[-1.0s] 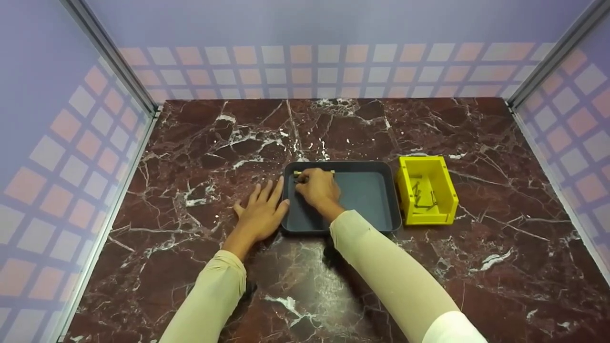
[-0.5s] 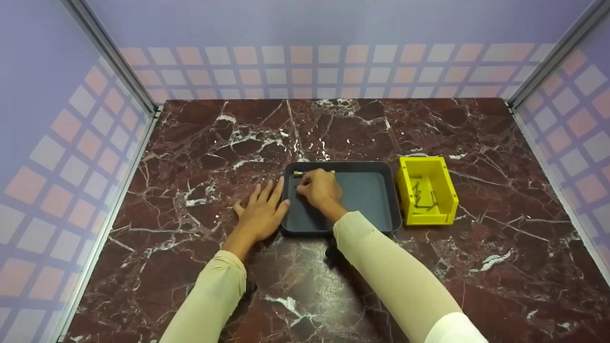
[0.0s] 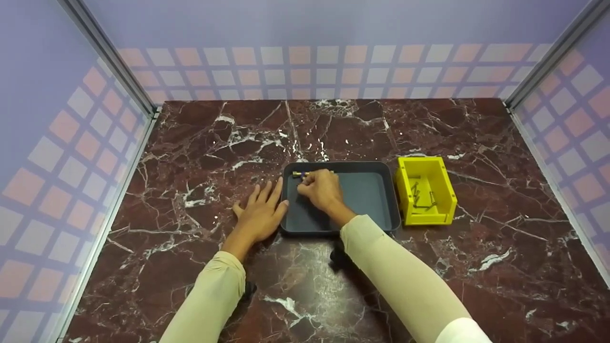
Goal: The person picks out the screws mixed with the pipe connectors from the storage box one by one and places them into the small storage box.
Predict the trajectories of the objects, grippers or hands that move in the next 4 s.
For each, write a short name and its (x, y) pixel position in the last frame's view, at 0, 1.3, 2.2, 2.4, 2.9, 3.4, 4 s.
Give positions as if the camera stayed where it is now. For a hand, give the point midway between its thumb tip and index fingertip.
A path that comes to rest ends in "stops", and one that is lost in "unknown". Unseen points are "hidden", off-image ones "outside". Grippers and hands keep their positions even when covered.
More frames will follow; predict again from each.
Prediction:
small dark screw: (305, 178) (407, 164) hidden hidden hidden hidden hidden
right hand: (299, 184) (404, 163) (429, 169) stops

